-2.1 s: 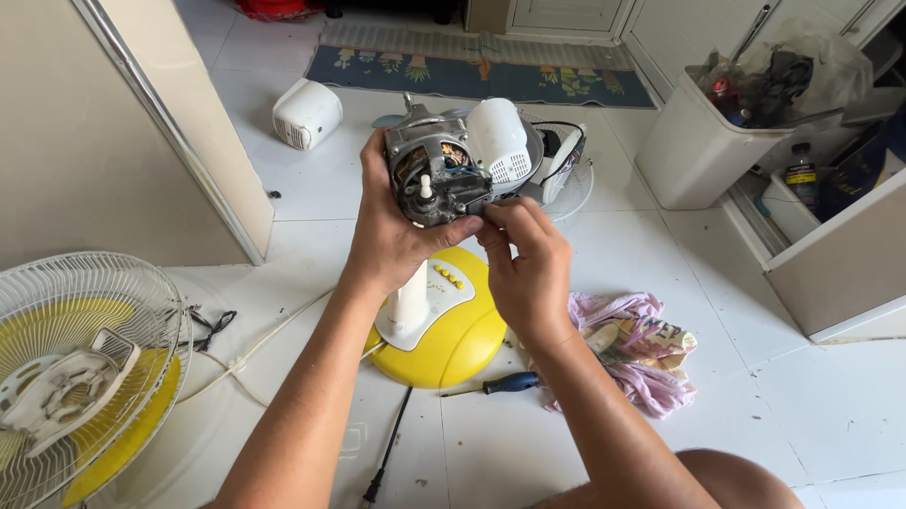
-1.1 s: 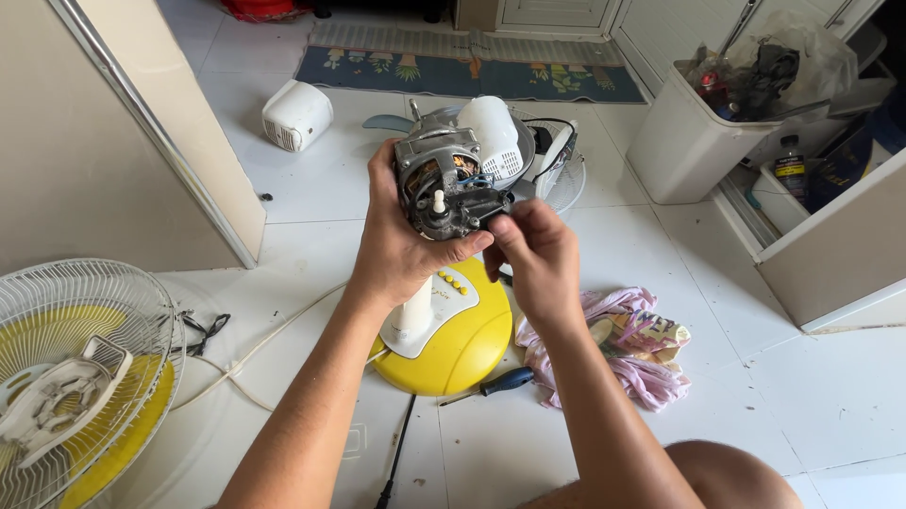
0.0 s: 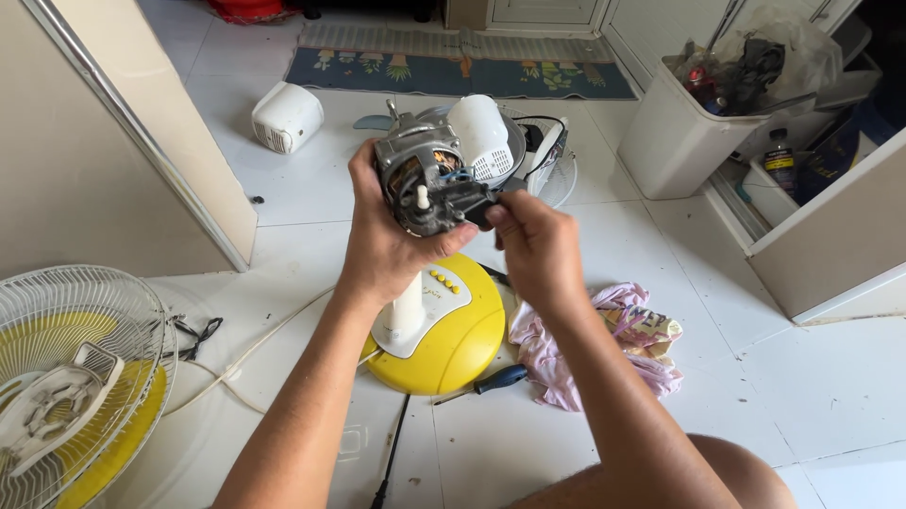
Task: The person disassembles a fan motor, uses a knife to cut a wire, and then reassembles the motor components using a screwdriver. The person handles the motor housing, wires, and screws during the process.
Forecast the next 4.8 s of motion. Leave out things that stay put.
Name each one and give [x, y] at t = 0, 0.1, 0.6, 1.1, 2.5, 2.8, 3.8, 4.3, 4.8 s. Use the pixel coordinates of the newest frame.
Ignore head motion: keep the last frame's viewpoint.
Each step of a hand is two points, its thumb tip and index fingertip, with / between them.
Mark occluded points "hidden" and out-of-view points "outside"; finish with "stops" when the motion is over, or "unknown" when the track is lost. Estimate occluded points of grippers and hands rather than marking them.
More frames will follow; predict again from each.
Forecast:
right hand: [492, 210]/[490, 211] [479, 230]/[482, 230] [471, 226]/[488, 228] [488, 208]/[493, 206] [468, 224]/[481, 220] [465, 228]/[480, 222] [467, 227]/[480, 222] [472, 222]/[481, 216] [477, 218]/[489, 213]

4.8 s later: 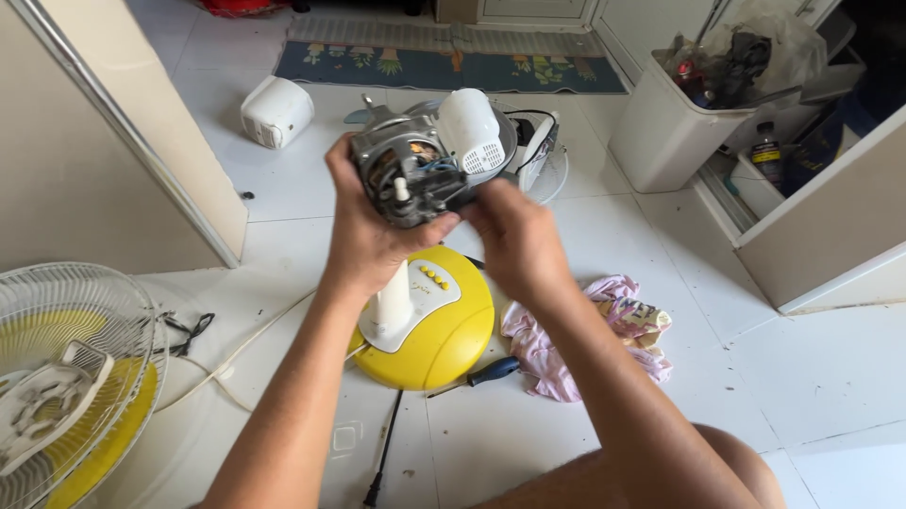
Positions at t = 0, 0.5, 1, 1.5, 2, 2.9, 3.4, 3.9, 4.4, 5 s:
right hand: [469, 211]/[481, 206] [461, 220]/[472, 209] [473, 204]/[481, 193] [469, 209]/[477, 206] [463, 195]/[456, 213] [454, 216]/[471, 213] [459, 205]/[456, 221] [468, 205]/[469, 226] [465, 204]/[459, 230] [457, 221]/[461, 234]

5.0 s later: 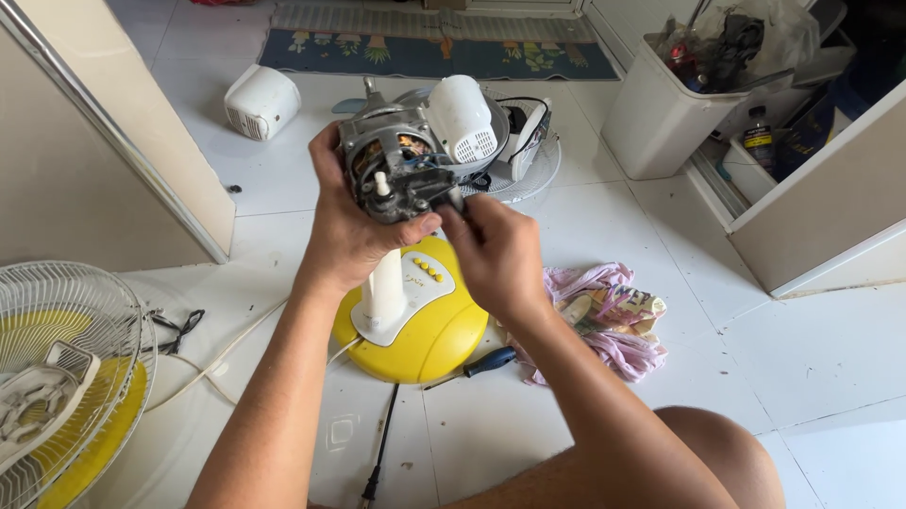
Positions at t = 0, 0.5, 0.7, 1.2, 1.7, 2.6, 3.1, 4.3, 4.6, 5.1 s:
fan with exposed motor and yellow base: [392, 164] [401, 165] [399, 165] [391, 163] [391, 163] [391, 163] [391, 163] [370, 158] stops
small black capacitor with blue wires: [450, 199] [506, 168] [472, 212] [397, 262] [414, 261] [415, 263] [361, 229] [334, 226] [327, 231] [323, 236]
knife with black handle: [479, 258] [479, 258] [479, 258] [479, 258] [479, 258] [479, 258] [479, 258] [479, 258] [491, 250] [464, 201]
left hand: [434, 222]/[355, 123] [441, 229]/[357, 113] [427, 223]/[327, 163] [392, 261]/[410, 245] [417, 272]/[412, 244] [418, 272]/[410, 239] [399, 229]/[405, 236] [366, 203]/[339, 209] [354, 201]/[344, 194] [349, 198]/[337, 201]
right hand: [448, 212]/[452, 225] [504, 186]/[505, 201] [463, 232]/[487, 233] [426, 269]/[430, 243] [441, 248]/[432, 236] [465, 219]/[442, 243] [547, 253]/[548, 254] [521, 286]/[526, 282] [527, 271]/[534, 273] [525, 221]/[512, 221]

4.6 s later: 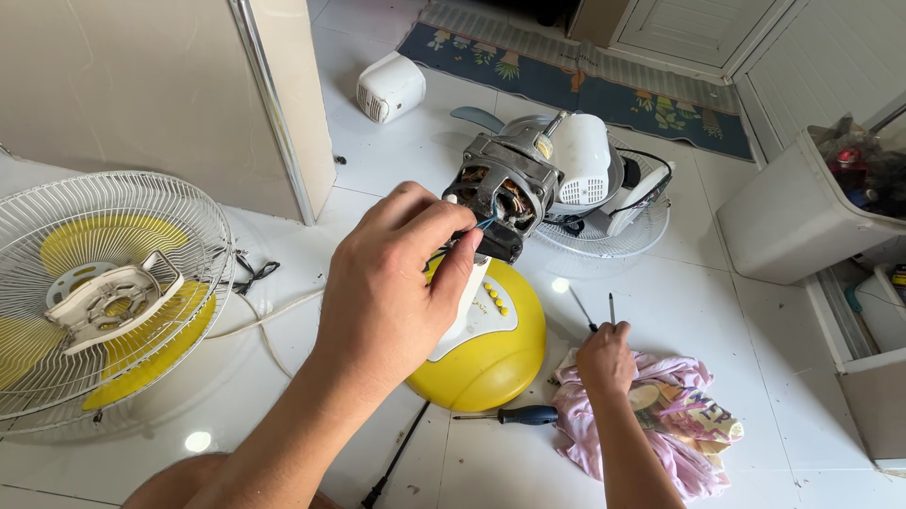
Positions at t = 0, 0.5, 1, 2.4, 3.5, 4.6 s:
fan with exposed motor and yellow base: [501, 191] [501, 196] [502, 199] [496, 195] [482, 197] [481, 204]
knife with black handle: [589, 322] [605, 281] [568, 267] [477, 404] hidden [379, 376]
left hand: [473, 235]/[466, 225] [470, 231]/[457, 231] [470, 240]/[457, 241] [456, 255]/[451, 249] [444, 254]/[440, 255] [440, 261]/[440, 268]
right hand: [594, 334]/[601, 339] [615, 286]/[599, 281] [589, 295]/[579, 277] [512, 323]/[540, 338] [505, 318]/[530, 329] [505, 327]/[514, 324]

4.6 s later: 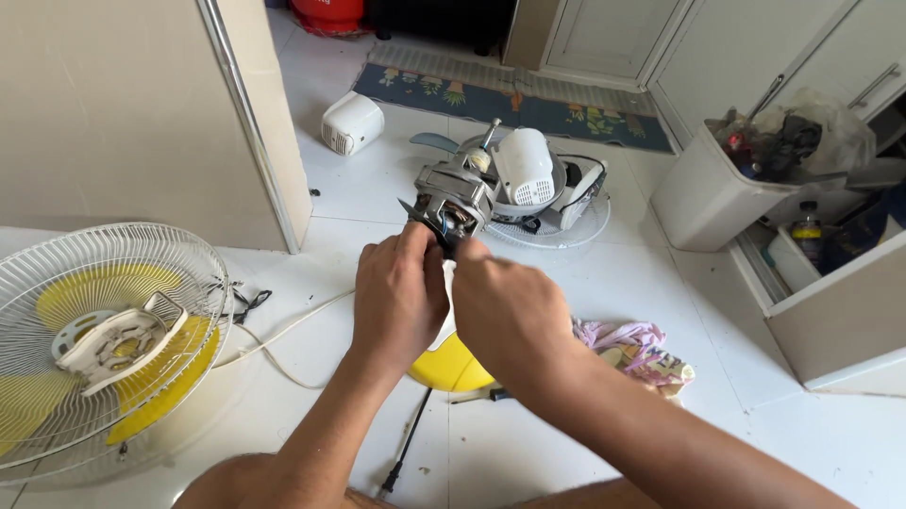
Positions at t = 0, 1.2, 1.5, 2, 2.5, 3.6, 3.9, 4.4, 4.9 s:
fan with exposed motor and yellow base: [454, 202] [453, 196] [453, 196] [448, 201] [444, 201] [442, 207] [438, 204] [435, 207] [442, 201]
knife with black handle: [440, 236] [478, 246] [465, 252] [455, 274] [453, 277] [452, 280] [451, 280] [433, 260] [438, 268]
left hand: [431, 245]/[431, 250] [422, 224]/[416, 227] [420, 224]/[420, 233] [414, 237]/[407, 247] [407, 243]/[400, 254] [419, 258]/[414, 277] [416, 258]/[412, 277] [422, 265]/[413, 281] [414, 260]/[407, 275]
right hand: [483, 287]/[489, 283] [485, 279]/[493, 296] [472, 281]/[480, 297] [459, 301]/[475, 317] [461, 308]/[482, 316] [458, 311]/[486, 324] [463, 309]/[494, 328] [452, 301]/[466, 304] [452, 316]/[467, 319]

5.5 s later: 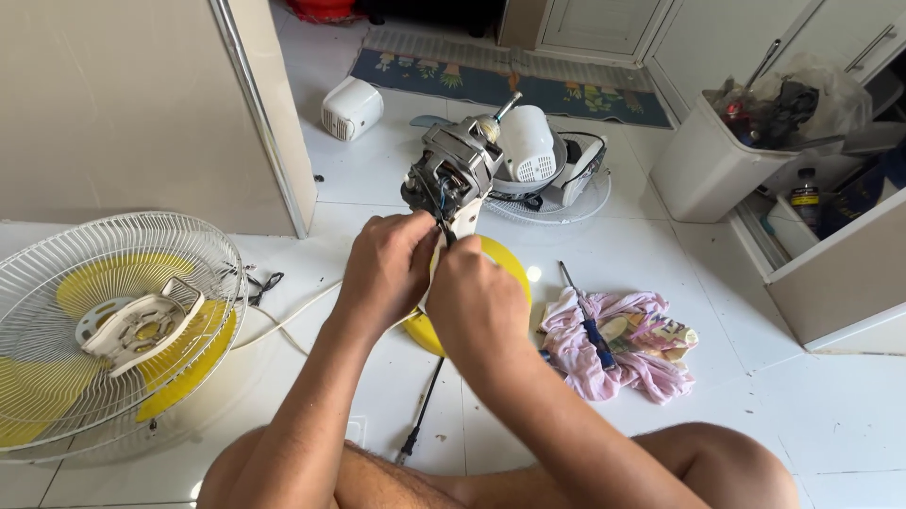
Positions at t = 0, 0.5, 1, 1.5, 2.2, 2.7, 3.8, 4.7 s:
small black capacitor with blue wires: hidden hidden hidden hidden [406, 239] [401, 210] [414, 208] hidden
knife with black handle: [446, 230] [441, 224] [442, 230] [459, 225] [475, 187] [433, 150] [445, 154] [498, 234]
left hand: [430, 228]/[422, 240] [429, 226]/[421, 238] [423, 224]/[415, 236] [423, 223]/[420, 235] [423, 210]/[434, 218] [422, 193]/[418, 195] [432, 191]/[426, 198] [431, 189]/[426, 194]
right hand: [456, 269]/[467, 272] [449, 263]/[462, 264] [447, 270]/[462, 276] [460, 243]/[470, 261] [465, 227]/[467, 242] [438, 195]/[429, 187] [471, 199]/[461, 208] [514, 267]/[535, 275]

